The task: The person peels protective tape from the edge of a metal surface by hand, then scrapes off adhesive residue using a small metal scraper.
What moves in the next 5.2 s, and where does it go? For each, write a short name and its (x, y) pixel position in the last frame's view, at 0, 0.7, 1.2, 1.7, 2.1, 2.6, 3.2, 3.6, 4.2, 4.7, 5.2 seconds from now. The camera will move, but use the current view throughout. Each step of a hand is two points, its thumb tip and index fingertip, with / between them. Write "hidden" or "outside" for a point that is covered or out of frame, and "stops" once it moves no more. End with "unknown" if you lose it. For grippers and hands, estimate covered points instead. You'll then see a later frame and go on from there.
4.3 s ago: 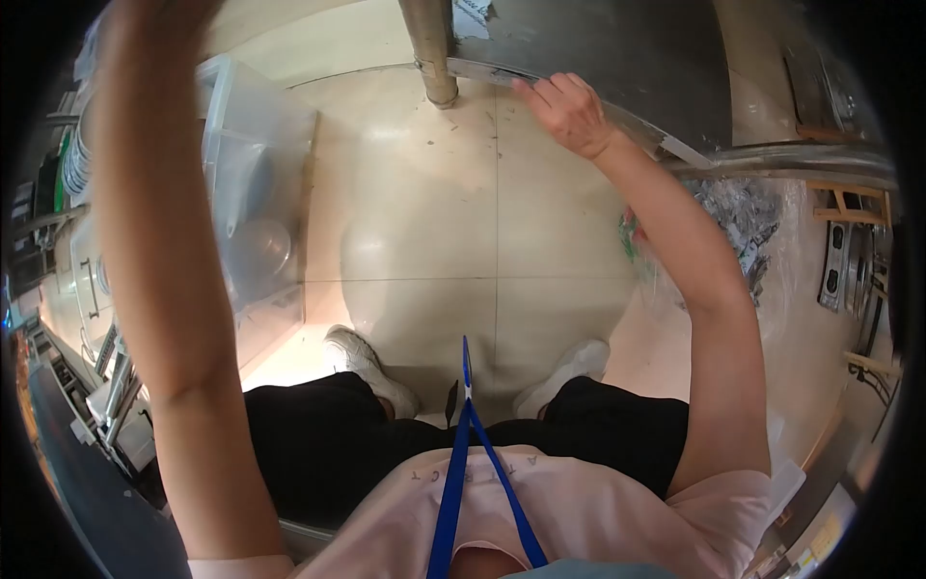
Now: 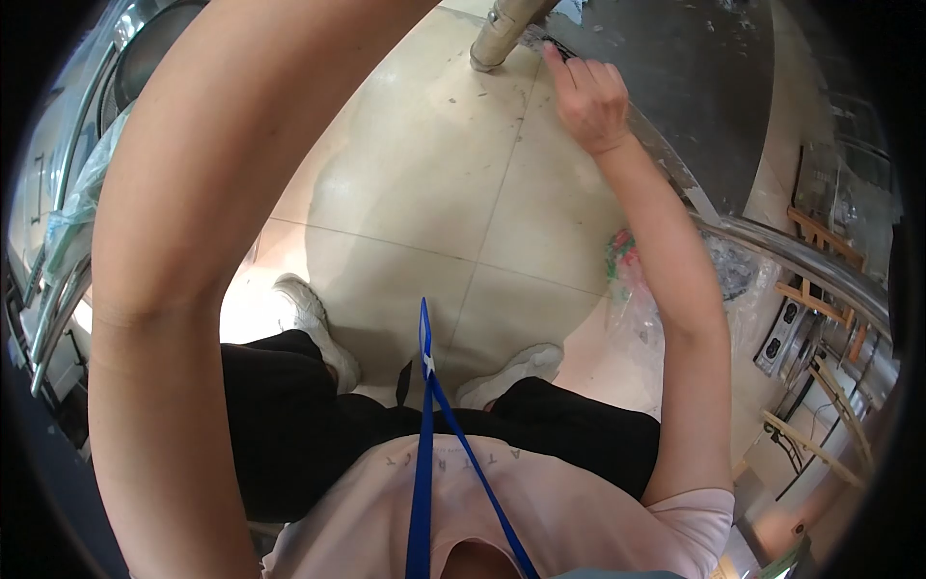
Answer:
small metal scraper blade: hidden hidden (562, 155) (564, 156) (592, 126) (574, 91) (569, 82) (567, 82) (568, 85) (592, 110) (592, 101)

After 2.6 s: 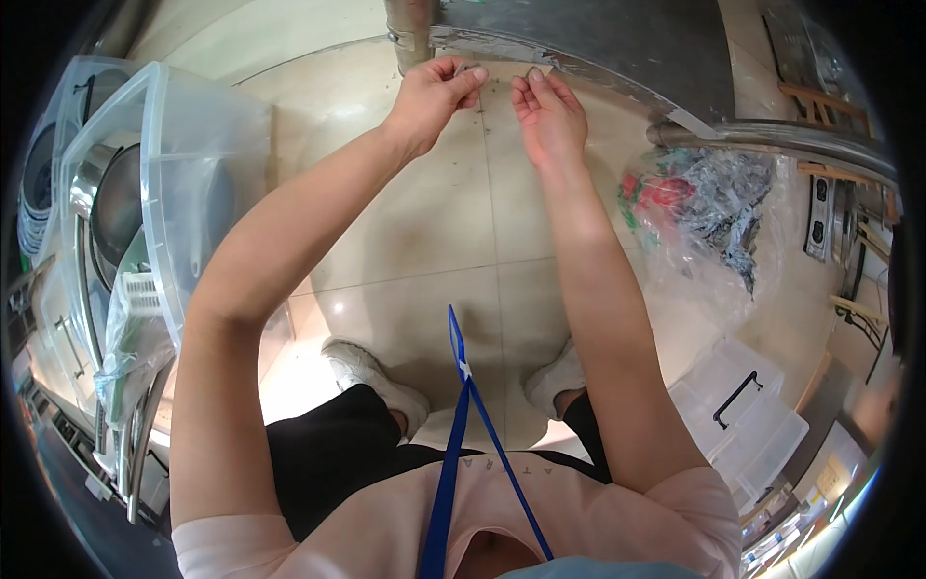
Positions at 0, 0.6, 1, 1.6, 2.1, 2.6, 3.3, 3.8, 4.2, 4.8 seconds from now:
small metal scraper blade: (506, 69) (499, 61) (497, 62) (500, 64) (536, 78) (531, 69) (529, 70) (529, 74) (530, 76) (523, 72)
left hand: (484, 74)/(481, 77) (469, 54)/(470, 62) (467, 55)/(472, 63) (467, 59)/(474, 67) (509, 71)/(514, 77) (506, 61)/(506, 65) (498, 69)/(501, 76) (498, 76)/(503, 84) (502, 80)/(510, 86) (506, 82)/(524, 88)
right hand: (537, 72)/(534, 74) (525, 65)/(525, 71) (527, 65)/(521, 70) (529, 64)/(524, 67) (566, 88)/(557, 90) (561, 75)/(551, 78) (558, 70)/(551, 78) (551, 69)/(550, 77) (544, 68)/(549, 71) (529, 61)/(535, 66)

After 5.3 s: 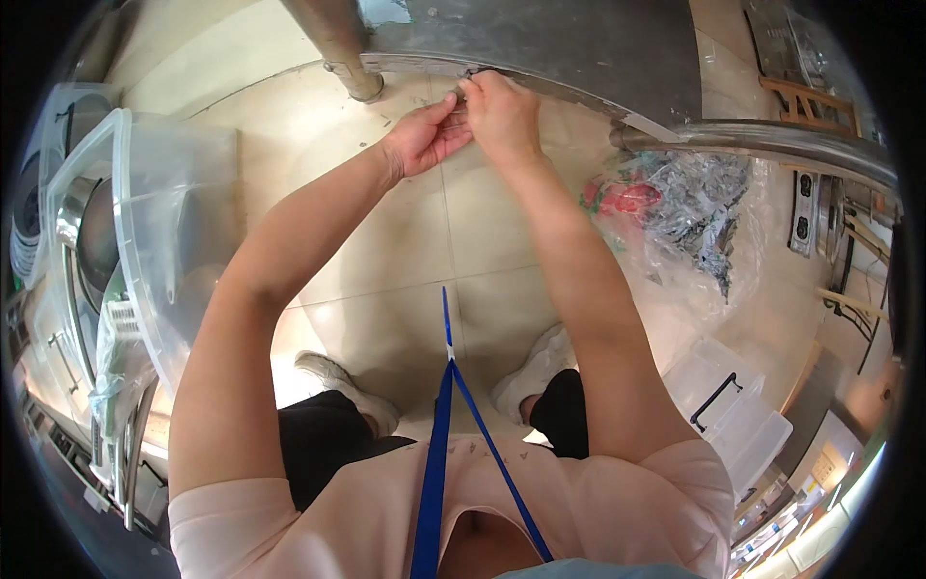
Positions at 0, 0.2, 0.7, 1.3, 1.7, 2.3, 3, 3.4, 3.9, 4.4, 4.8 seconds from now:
small metal scraper blade: (463, 87) (457, 96) (497, 109) (499, 101) (463, 104) (465, 85) (451, 85) (451, 86) (449, 88) (385, 112) (424, 152)
left hand: (451, 96)/(466, 108) (409, 106)/(413, 113) (478, 86)/(438, 97) (461, 84)/(440, 94) (405, 118)/(404, 111) (429, 91)/(433, 98) (422, 94)/(429, 101) (427, 96)/(433, 102) (440, 96)/(447, 101) (379, 106)/(385, 117) (464, 72)/(470, 88)
right hand: (465, 81)/(475, 86) (470, 88)/(474, 95) (497, 113)/(502, 116) (497, 104)/(502, 105) (477, 90)/(478, 93) (478, 84)/(477, 91) (462, 77)/(464, 86) (459, 79)/(465, 83) (452, 77)/(459, 83) (400, 124)/(405, 121) (565, 266)/(569, 262)

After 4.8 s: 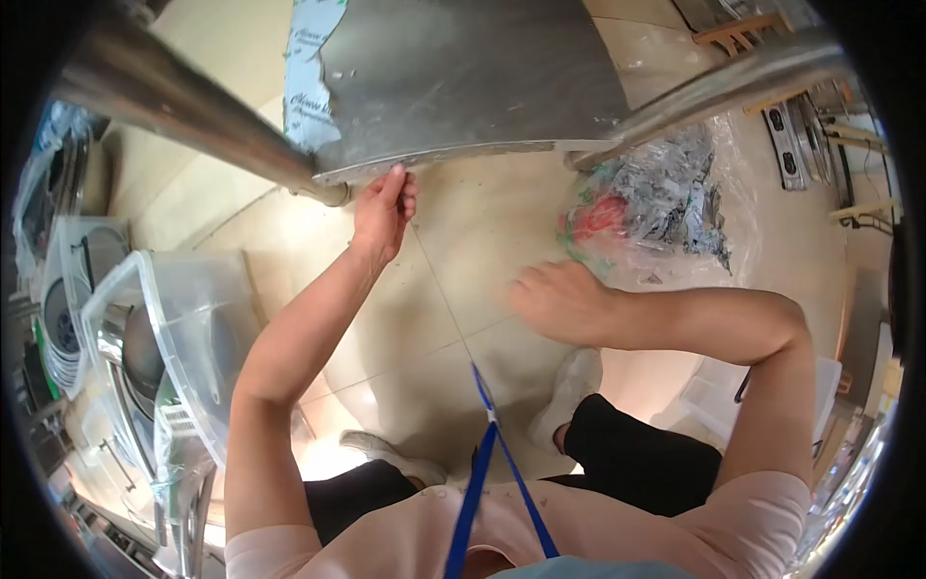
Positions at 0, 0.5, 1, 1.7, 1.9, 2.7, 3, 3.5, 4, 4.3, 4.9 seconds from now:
small metal scraper blade: (389, 244) (442, 277) (495, 311) (442, 197) (413, 183) (409, 177) (405, 189) (397, 211) (404, 260) (390, 241) (498, 160)
left hand: (399, 166)/(410, 177) (382, 175)/(382, 176) (372, 172)/(396, 172) (363, 198)/(370, 195) (361, 212)/(370, 209) (393, 184)/(400, 177) (397, 185)/(407, 177) (376, 229)/(371, 230) (384, 275)/(382, 276) (375, 262)/(375, 262) (469, 165)/(468, 167)
right hand: (531, 304)/(532, 300) (511, 284)/(513, 280) (503, 293)/(504, 297) (457, 190)/(457, 194) (424, 173)/(427, 175) (405, 167)/(416, 170) (376, 175)/(384, 174) (395, 200)/(403, 192) (442, 212)/(444, 212) (453, 234)/(440, 200) (522, 160)/(520, 170)

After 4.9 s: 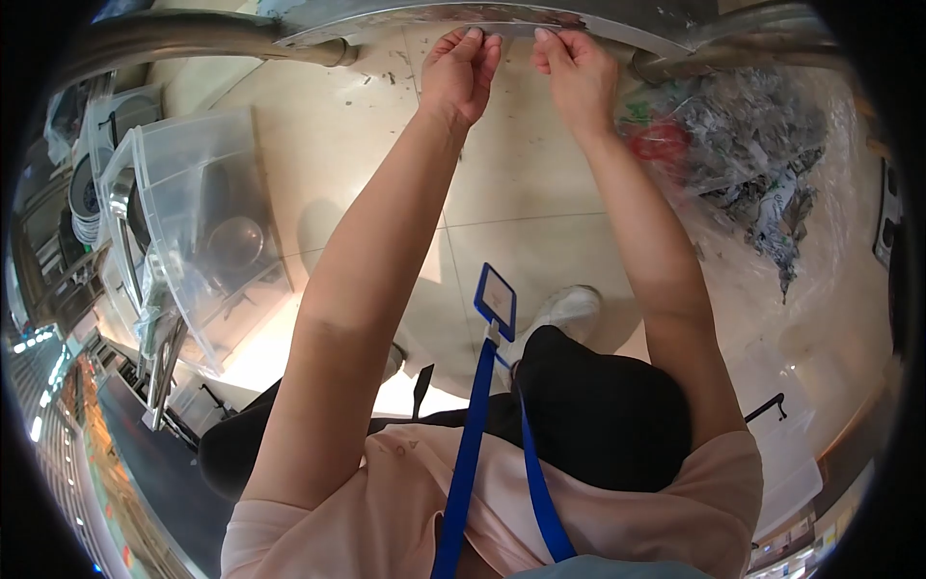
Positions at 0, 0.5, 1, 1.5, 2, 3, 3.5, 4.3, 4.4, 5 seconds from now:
small metal scraper blade: (511, 29) (507, 27) (501, 27) (494, 36) (488, 27) (479, 20) (487, 12) (512, 14) stops
left hand: (473, 30)/(473, 33) (466, 25)/(462, 27) (453, 23)/(453, 25) (454, 44)/(449, 43) (450, 29)/(444, 30) (450, 11)/(434, 15) (473, 1)/outside (508, 2)/outside (509, 3)/outside outside
right hand: (539, 33)/(540, 46) (533, 31)/(534, 48) (524, 29)/(523, 43) (530, 34)/(527, 42) (522, 29)/(516, 39) (509, 31)/(495, 30) (507, 28)/(489, 25) (531, 31)/(513, 28) stops

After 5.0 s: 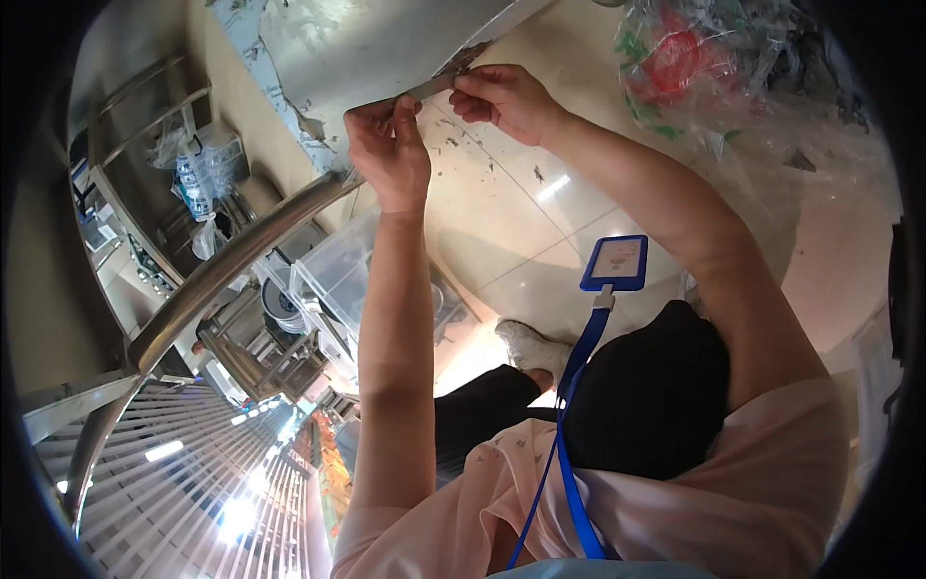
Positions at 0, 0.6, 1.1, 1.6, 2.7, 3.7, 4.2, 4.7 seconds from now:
small metal scraper blade: (428, 88) (434, 79) (425, 96) (432, 87) (439, 75) (457, 53) stops
left hand: (404, 98)/(387, 106) (413, 88)/(393, 101) (404, 94)/(386, 110) (409, 93)/(393, 105) (437, 71)/(428, 81) (457, 45)/(453, 56) (453, 50)/(450, 64) (459, 47)/(454, 58)
right hand: (462, 80)/(452, 87) (466, 73)/(456, 81) (462, 81)/(452, 90) (468, 73)/(460, 81) (477, 62)/(466, 70) (498, 50)/(483, 59) (489, 55)/(472, 62) (495, 49)/(481, 58)

